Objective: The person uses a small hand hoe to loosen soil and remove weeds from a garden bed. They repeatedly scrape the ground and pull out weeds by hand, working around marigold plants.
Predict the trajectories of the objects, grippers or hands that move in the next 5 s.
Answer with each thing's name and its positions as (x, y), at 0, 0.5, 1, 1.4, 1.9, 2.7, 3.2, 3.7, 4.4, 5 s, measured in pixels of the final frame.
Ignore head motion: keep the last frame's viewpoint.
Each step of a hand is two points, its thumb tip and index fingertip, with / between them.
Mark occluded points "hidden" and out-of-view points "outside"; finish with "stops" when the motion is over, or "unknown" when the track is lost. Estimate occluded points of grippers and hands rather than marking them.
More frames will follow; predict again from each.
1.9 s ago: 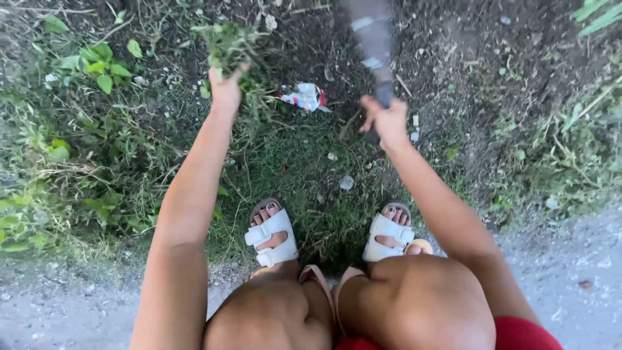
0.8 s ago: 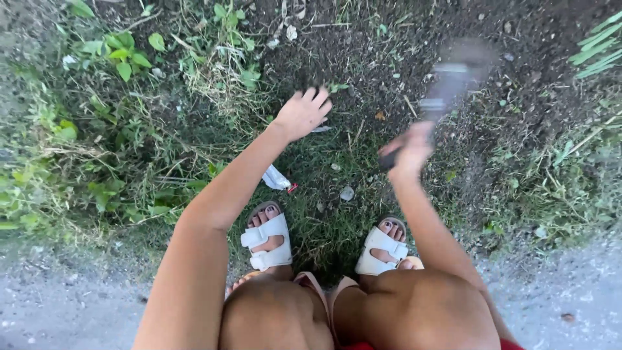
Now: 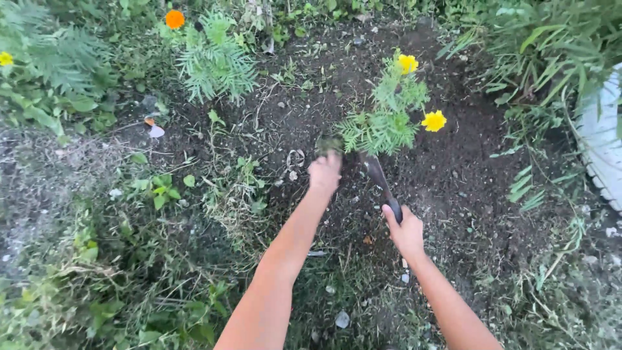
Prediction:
broad-bladed weeding knife with black handle: (380, 181) (362, 157) (335, 151) (352, 150) (365, 116) (286, 162) (298, 215) (281, 165) (177, 204) (216, 189)
clump of pulled weeds: (236, 199) (236, 199) (236, 199) (236, 199) (236, 199) (231, 200) (213, 198) (156, 188) (148, 192) (148, 190)
left hand: (339, 177)/(337, 158) (297, 163)/(296, 163) (303, 176)/(289, 151) (316, 166)/(304, 132) (318, 153)/(319, 150) (266, 249)/(247, 202) (198, 212)/(198, 199) (161, 195)/(136, 189) (155, 198)/(132, 199) (155, 200)/(133, 199)
right hand: (387, 207)/(394, 221) (365, 178)/(362, 196) (346, 175)/(355, 192) (357, 173)/(361, 190) (373, 143)/(379, 162) (286, 176)/(288, 190) (297, 229)/(294, 242) (280, 177)/(274, 194) (180, 216)/(195, 227) (228, 207)/(239, 222)

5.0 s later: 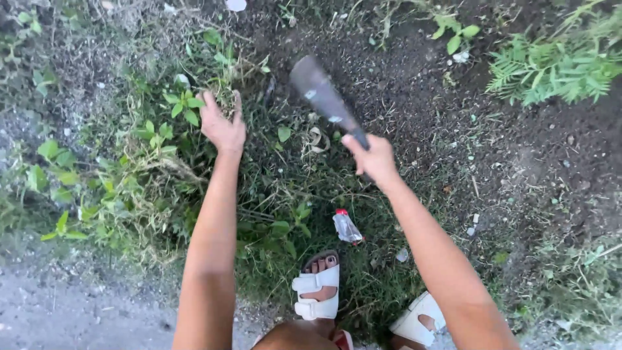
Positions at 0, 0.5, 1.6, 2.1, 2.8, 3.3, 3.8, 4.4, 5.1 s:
broad-bladed weeding knife with black handle: (333, 112) (325, 104) (348, 13) outside outside outside outside outside outside
clump of pulled weeds: (225, 86) (251, 75) (237, 54) (235, 49) (218, 17) hidden hidden hidden hidden
left hand: (238, 102)/(213, 95) (265, 103)/(241, 73) (241, 76)/(223, 58) (249, 88)/(226, 59) outside outside outside outside outside
right hand: (344, 137)/(354, 157) (335, 131)/(339, 148) (358, 46)/(357, 58) outside outside outside (332, 0)/(328, 24) (320, 12)/(323, 34) outside

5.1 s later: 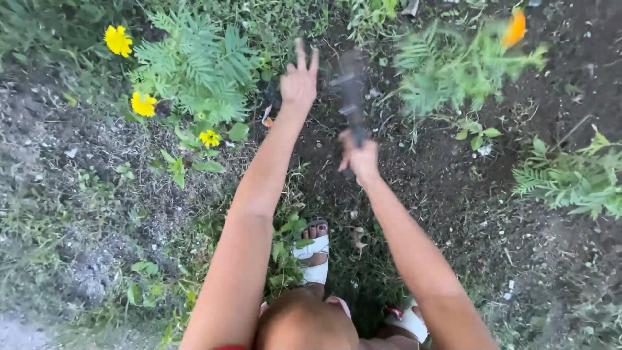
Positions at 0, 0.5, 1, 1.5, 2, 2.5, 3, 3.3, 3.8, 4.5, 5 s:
broad-bladed weeding knife with black handle: (354, 112) (346, 101) (387, 75) (331, 116) (345, 123) (320, 135) (315, 143) (347, 90) (335, 68) (305, 90) (312, 98)
left hand: (298, 82)/(316, 47) (309, 84)/(309, 84) (296, 94)/(300, 87) (286, 99)/(289, 97) (321, 111)/(287, 80) (278, 114)/(275, 104) (291, 101)/(280, 100) (273, 65)/(279, 59) (273, 73)/(275, 59) (259, 57)/(259, 64) (226, 49)/(240, 56)
right hand: (343, 143)/(339, 141) (348, 125)/(352, 139) (386, 100)/(365, 116) (342, 131)/(340, 154) (351, 141)/(348, 162) (337, 147)/(330, 167) (326, 161)/(324, 181) (351, 112)/(346, 127) (343, 87)/(338, 106) (309, 101)/(314, 118) (319, 110)/(323, 124)

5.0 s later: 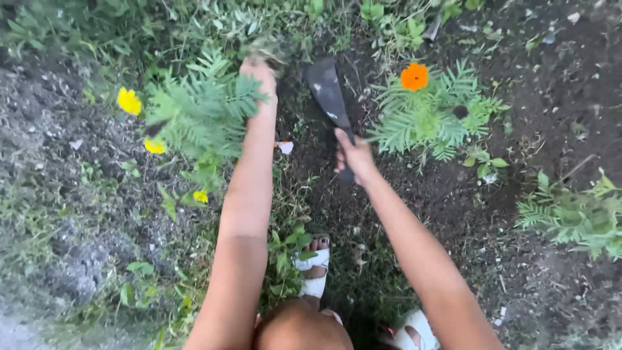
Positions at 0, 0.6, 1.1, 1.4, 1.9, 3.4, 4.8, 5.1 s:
broad-bladed weeding knife with black handle: (335, 115) (355, 107) (357, 106) (356, 99) (325, 33) (371, 27) (356, 67) (413, 74)
left hand: (251, 53)/(263, 61) (346, 65)/(349, 23) (289, 43)/(284, 35) (272, 40)/(275, 49) (271, 37)/(267, 46) outside/(230, 5) (232, 42)/(227, 57) (316, 58)/(321, 48)
right hand: (342, 128)/(344, 142) (353, 129)/(352, 137) (354, 132)/(355, 139) (360, 127)/(369, 120) (332, 56)/(330, 67) (358, 53)/(351, 63) (345, 90)/(345, 101) (395, 99)/(388, 111)

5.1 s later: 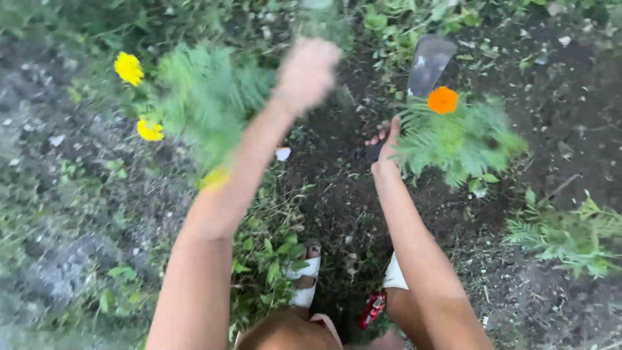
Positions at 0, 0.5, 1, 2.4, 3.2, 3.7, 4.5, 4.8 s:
broad-bladed weeding knife with black handle: (416, 92) (439, 96) (423, 99) (374, 96) (359, 109) (354, 97) (388, 82) (366, 91)
left hand: (321, 72)/(327, 62) (388, 60)/(393, 55) unknown
right hand: (397, 116)/(389, 127) (420, 114)/(407, 122) (408, 115)/(394, 122) (366, 115)/(365, 122) (358, 131)/(357, 131) (351, 121)/(350, 121) (361, 99)/(360, 105) (360, 115)/(358, 127)

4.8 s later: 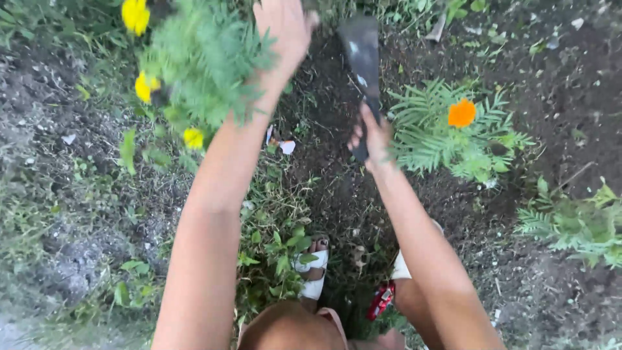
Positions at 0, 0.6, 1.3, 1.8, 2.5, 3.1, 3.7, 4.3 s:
broad-bladed weeding knife with black handle: (366, 83) (333, 137) (424, 136) (384, 173) (343, 208) (297, 219) (258, 205) (219, 211)
right hand: (361, 107)/(359, 119) (337, 155)/(337, 168) (453, 160)/(446, 178) (393, 197)/(381, 211) (353, 230)/(358, 241) (313, 239)/(321, 247) (265, 226)/(276, 237) (227, 235)/(234, 244)

